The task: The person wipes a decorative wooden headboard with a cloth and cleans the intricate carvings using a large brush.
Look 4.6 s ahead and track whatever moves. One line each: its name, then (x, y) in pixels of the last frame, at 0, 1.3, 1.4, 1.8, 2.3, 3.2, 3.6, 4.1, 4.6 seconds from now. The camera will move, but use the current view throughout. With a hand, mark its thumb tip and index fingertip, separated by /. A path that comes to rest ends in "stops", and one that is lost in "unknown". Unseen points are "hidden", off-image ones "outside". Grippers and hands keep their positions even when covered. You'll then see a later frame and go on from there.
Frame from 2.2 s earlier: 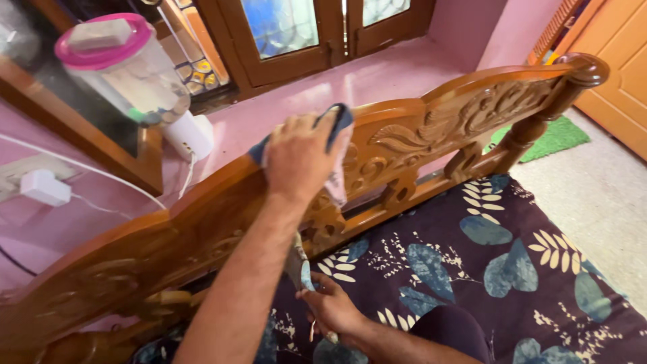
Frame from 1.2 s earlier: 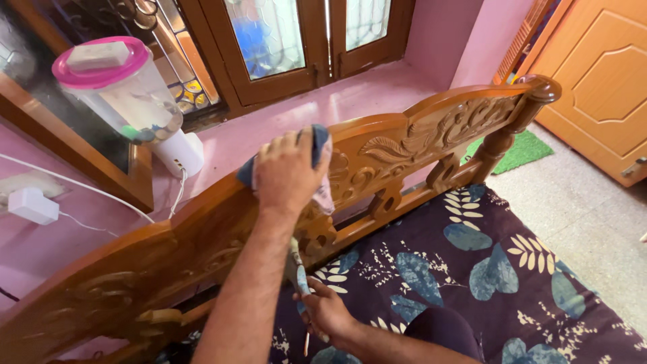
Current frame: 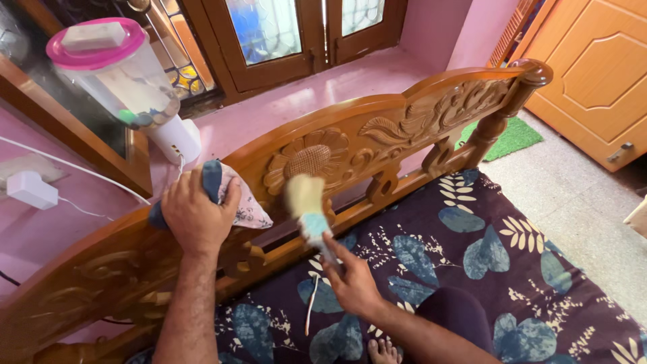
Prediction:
large paint brush: (314, 222) (352, 196) (382, 178) (370, 186) (326, 213) (361, 202) (344, 183) (363, 195) (299, 211)
left hand: (237, 178)/(208, 173) (240, 180)/(207, 167) (240, 181)/(206, 168) (240, 179)/(207, 167) (240, 182)/(204, 166) (232, 187)/(203, 167) (231, 190)/(200, 167) (233, 189)/(202, 165) (233, 196)/(203, 161)
right hand: (328, 266)/(330, 233) (360, 243)/(365, 217) (379, 222)/(386, 199) (371, 235)/(381, 207) (347, 260)/(345, 231) (360, 242)/(360, 220) (366, 230)/(354, 202) (375, 228)/(369, 212) (321, 246)/(322, 214)

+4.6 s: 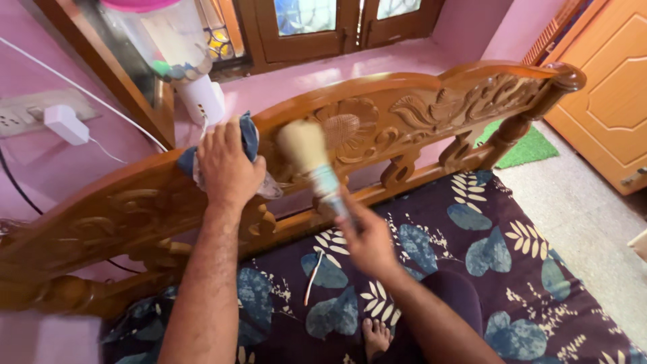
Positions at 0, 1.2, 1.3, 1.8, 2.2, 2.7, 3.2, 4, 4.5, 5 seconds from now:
pink and blue cloth: (246, 152) (201, 194) (205, 226) (274, 288) (300, 312) (309, 298) (301, 273) (323, 235) hidden hidden
large paint brush: (321, 179) (330, 178) (323, 192) (304, 224) (286, 234) (278, 245) (270, 240) (252, 242) (235, 234) (264, 236)
left hand: (260, 156)/(237, 117) (223, 205)/(234, 166) (224, 237)/(230, 196) (277, 257)/(262, 249) (290, 263)/(299, 269) (281, 256)/(292, 255) (271, 251)/(282, 248) (256, 248)/(264, 249) (242, 242)/(252, 244) (270, 243)/(280, 249)
right hand: (338, 215)/(343, 185) (340, 226)/(340, 201) (333, 229)/(335, 207) (323, 249)/(316, 234) (302, 266)/(292, 256) (289, 273)/(295, 270) (302, 266)/(304, 252) (323, 238)/(321, 227) outside/(294, 354) outside

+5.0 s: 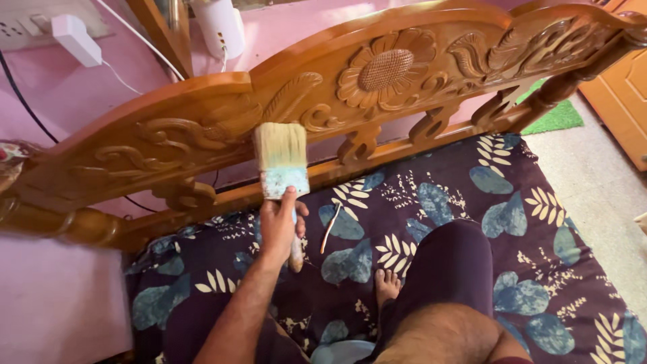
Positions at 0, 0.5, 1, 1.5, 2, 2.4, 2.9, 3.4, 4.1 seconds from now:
pink and blue cloth: hidden hidden hidden (387, 154) (369, 155) (368, 158) (346, 162) (357, 170) (349, 169)
large paint brush: (284, 180) (243, 173) (278, 174) (263, 172) (268, 159) (227, 169) (259, 160) (166, 184) (251, 164)
left hand: (291, 188)/(299, 195) (252, 181)/(263, 178) (285, 182)/(293, 187) (268, 178)/(280, 181) (276, 171)/(282, 166) (231, 185)/(232, 177) (264, 176)/(264, 172) (199, 197)/(173, 188) (255, 193)/(232, 163)
right hand: (366, 329)/(350, 314) (380, 330)/(367, 311) (372, 311)/(361, 293) (396, 155)/(403, 135) (376, 157)/(378, 137) (376, 161)/(380, 138) (352, 162)/(353, 142) (365, 170)/(365, 151) (357, 169)/(357, 149)

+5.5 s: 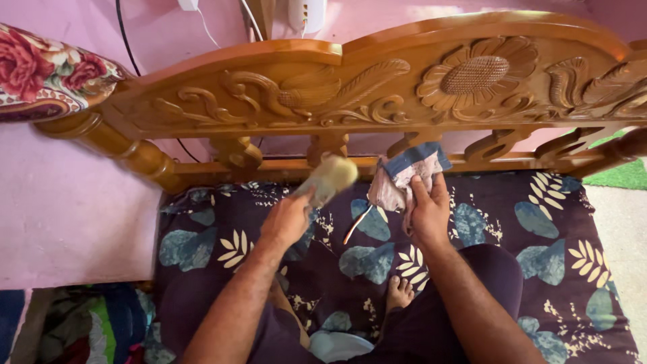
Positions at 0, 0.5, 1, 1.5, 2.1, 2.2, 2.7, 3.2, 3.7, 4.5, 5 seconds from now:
pink and blue cloth: (407, 176) (411, 175) (413, 174) (412, 171) (436, 70) (423, 85) (408, 85) (417, 79) (404, 67) (430, 18) (546, 1)
large paint brush: (319, 187) (316, 172) (308, 186) (324, 189) (338, 198) (338, 198) (349, 220) (343, 226) (359, 200) (360, 184) (352, 184)
left hand: (308, 209)/(313, 186) (312, 198)/(306, 175) (307, 202)/(302, 198) (319, 211)/(312, 197) (329, 216)/(325, 200) (329, 216)/(325, 200) (340, 237)/(335, 229) (337, 244)/(334, 240) (352, 220)/(346, 208) (357, 208)/(354, 204) (350, 208)/(345, 204)
right hand: (416, 176)/(422, 153) (419, 176)/(424, 156) (421, 176)/(429, 153) (418, 174)/(427, 154) (397, 92)/(423, 59) (396, 101)/(404, 76) (388, 95)/(387, 77) (404, 82)/(404, 65) (400, 79)/(387, 56) (428, 30)/(438, 40) outside

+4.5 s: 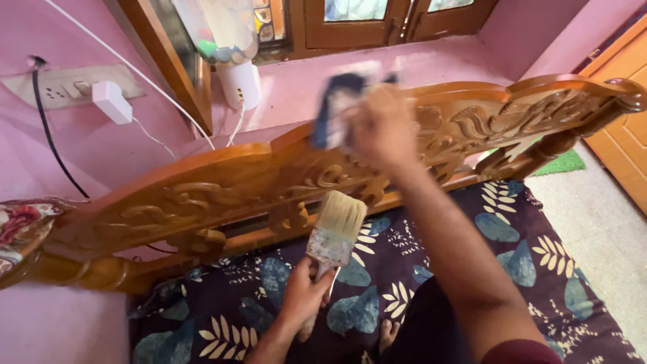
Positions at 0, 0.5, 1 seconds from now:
pink and blue cloth: (350, 101) (443, 65) (424, 56)
large paint brush: (331, 246) (322, 249) (255, 277)
left hand: (332, 271)/(329, 267) (326, 273)/(320, 269) (264, 307)/(259, 302)
right hand: (350, 111)/(362, 116) (457, 55)/(461, 49) (429, 43)/(436, 30)

